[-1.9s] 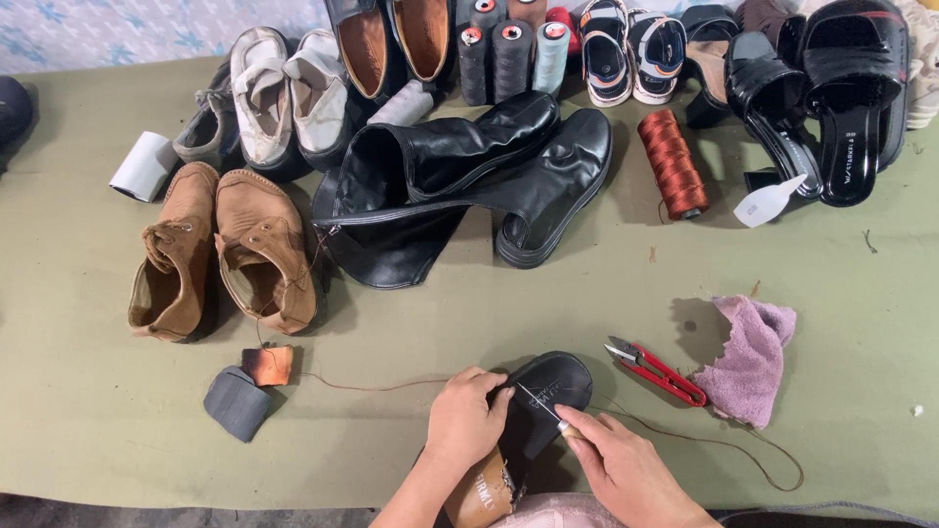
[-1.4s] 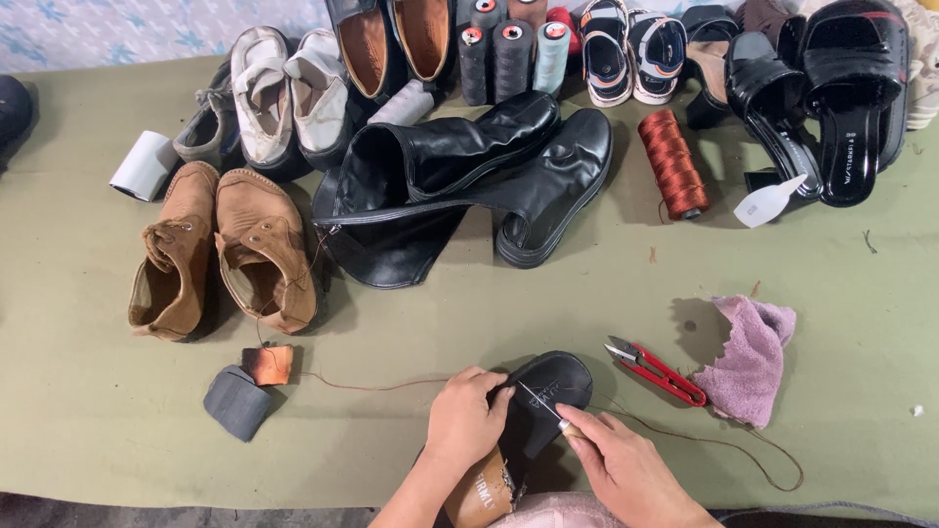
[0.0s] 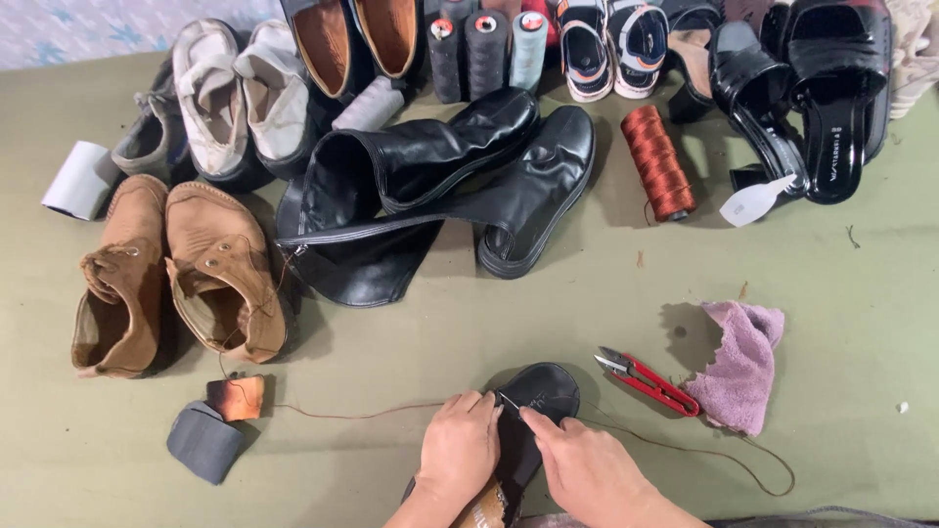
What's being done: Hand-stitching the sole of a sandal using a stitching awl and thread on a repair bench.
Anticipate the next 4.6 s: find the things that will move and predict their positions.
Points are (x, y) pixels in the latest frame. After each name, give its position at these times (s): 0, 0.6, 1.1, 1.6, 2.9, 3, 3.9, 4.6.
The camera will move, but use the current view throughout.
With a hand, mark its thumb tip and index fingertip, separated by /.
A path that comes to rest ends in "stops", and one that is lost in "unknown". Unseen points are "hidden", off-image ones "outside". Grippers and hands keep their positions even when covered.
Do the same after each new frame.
black sandal with tan strap: (512, 447) (509, 455) (502, 465) (496, 478) (494, 474) stops
length of brown thread: (415, 406) (415, 406) (405, 410) (396, 418) (409, 381) (408, 380) (404, 384) (398, 382)
left hand: (495, 408)/(492, 406) (491, 409)/(486, 423) (477, 416)/(482, 397) (479, 407)/(460, 441) (477, 382)/(466, 417) (484, 382)/(478, 407) (504, 381)/(493, 392) (476, 376)/(473, 389)

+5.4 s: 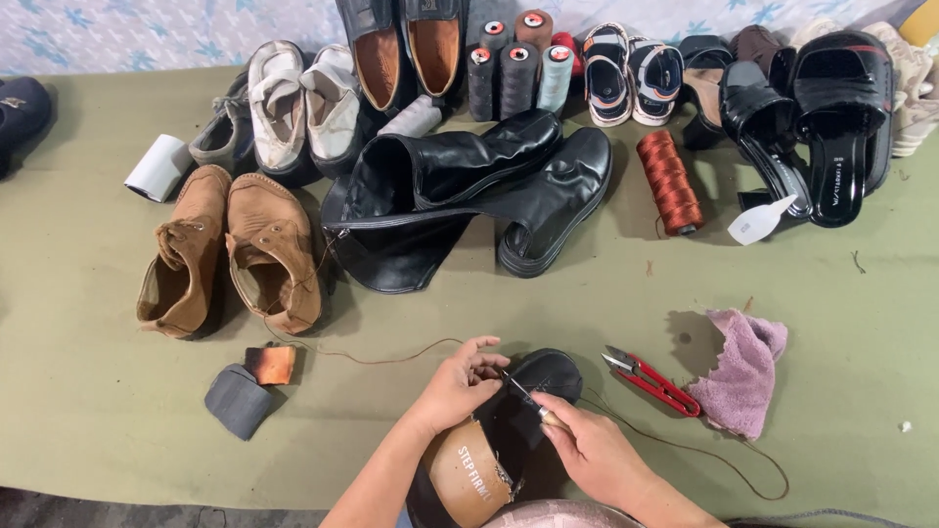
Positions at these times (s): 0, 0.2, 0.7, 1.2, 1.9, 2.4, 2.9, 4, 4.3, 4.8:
left hand: (498, 383)/(499, 344) (502, 385)/(503, 346) (499, 359)/(461, 378) (508, 358)/(501, 364) (496, 377)/(494, 384) (507, 356)/(505, 368) (517, 354)/(508, 347) (482, 363)/(488, 346) (501, 383)/(501, 347) (505, 389)/(500, 349)

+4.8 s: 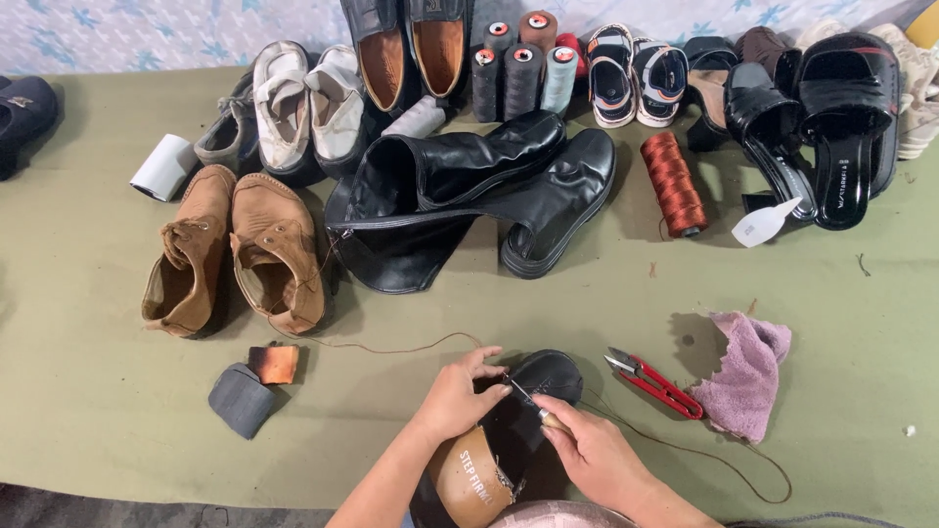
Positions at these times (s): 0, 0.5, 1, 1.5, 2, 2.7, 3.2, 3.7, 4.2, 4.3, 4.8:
wooden-handled stitching awl: (544, 414) (545, 413) (546, 414) (548, 416) (552, 426) (557, 425) (561, 432) (568, 445) (569, 437) stops
length of brown thread: (434, 343) (435, 345) (431, 356) (433, 357) (432, 369) stops
left hand: (507, 389)/(502, 349) (505, 387)/(501, 378) (494, 377)/(496, 371) (506, 394)/(490, 402) (500, 391)/(488, 411) (502, 389)/(500, 381) (505, 388)/(500, 379) (506, 389)/(500, 373) (509, 390)/(500, 377) (509, 389)/(499, 375) (506, 386)/(499, 386)
right hand: (552, 430)/(536, 400) (549, 423)/(534, 404) (550, 421)/(534, 403) (553, 423)/(536, 405) (558, 431)/(539, 416) (571, 452)/(555, 414) (566, 444)/(552, 422) (573, 467)/(561, 429) (573, 457)/(560, 423) stops

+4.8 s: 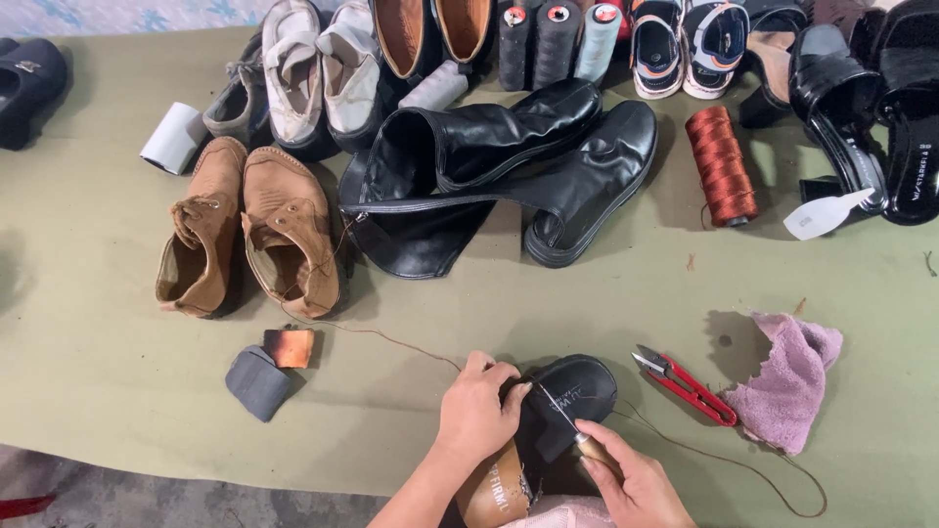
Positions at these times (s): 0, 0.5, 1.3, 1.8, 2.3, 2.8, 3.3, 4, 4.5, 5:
wooden-handled stitching awl: (584, 441) (586, 441) (583, 436) (582, 441) (598, 429) (593, 429) (605, 417) (600, 414) (608, 410) (606, 405)
right hand: (589, 462)/(577, 425) (591, 461)/(580, 421) (588, 453)/(573, 421) (589, 456)/(572, 428) (609, 426)/(583, 420) (596, 432)/(578, 422) (605, 425)/(592, 406) (600, 420)/(600, 420) (614, 421)/(609, 404) (612, 417)/(607, 395)

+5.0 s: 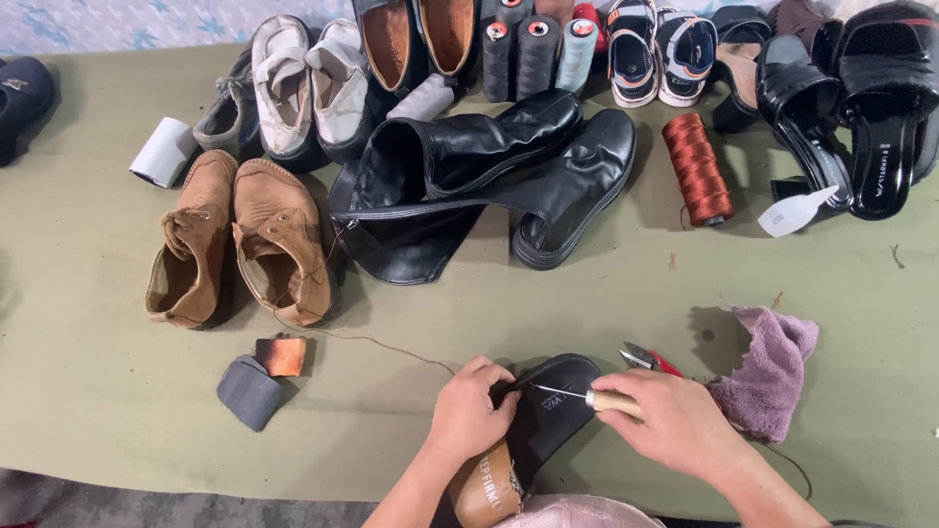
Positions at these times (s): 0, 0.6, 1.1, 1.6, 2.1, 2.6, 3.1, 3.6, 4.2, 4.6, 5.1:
wooden-handled stitching awl: (596, 399) (593, 399) (591, 395) (591, 392) (589, 388) (586, 392) (586, 396) (587, 402) (630, 343) (614, 364) (614, 364)
length of brown thread: (434, 362) (433, 362) (432, 362) (432, 363) (432, 362) (432, 363) (433, 364) (428, 377) stops
right hand: (602, 410)/(596, 389) (601, 409)/(595, 389) (599, 404)/(592, 389) (598, 398)/(590, 385) (594, 394)/(586, 384) (588, 399)/(586, 392) (577, 404)/(609, 407) (581, 411)/(601, 411) (625, 355)/(633, 336) (525, 423)/(543, 405) (557, 391)/(556, 406)

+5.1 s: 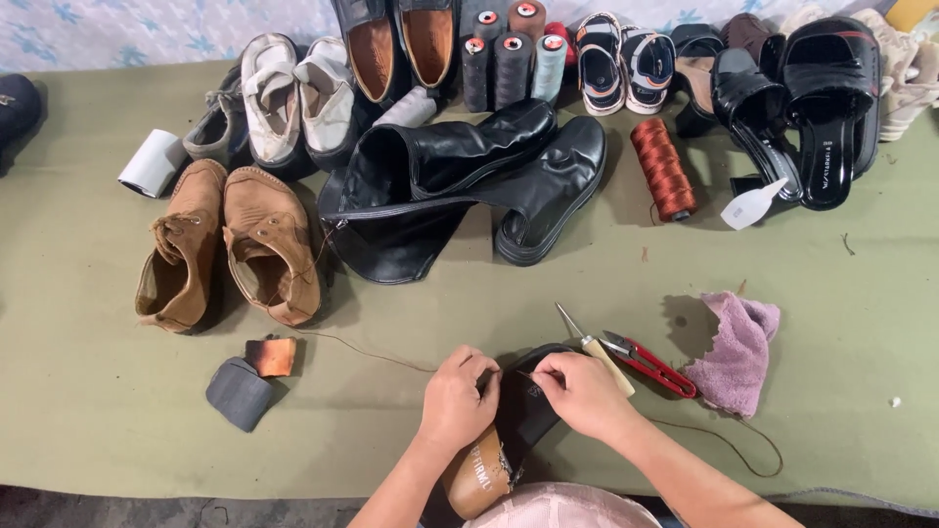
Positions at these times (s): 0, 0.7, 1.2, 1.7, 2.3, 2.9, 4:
length of brown thread: (421, 370) (429, 367) (429, 367) (429, 366) (430, 366) (430, 367) (435, 340)
left hand: (491, 374)/(495, 375) (522, 378)/(516, 376) (515, 368)/(520, 370) (513, 371)/(521, 372) (511, 374)/(520, 372) (504, 374)/(509, 371) (526, 397)/(533, 401)
right hand: (541, 375)/(541, 390) (533, 369)/(545, 383) (533, 375)/(527, 363) (532, 368)/(529, 374) (532, 373)/(528, 379) (532, 367)/(532, 377) (541, 372)/(537, 385)

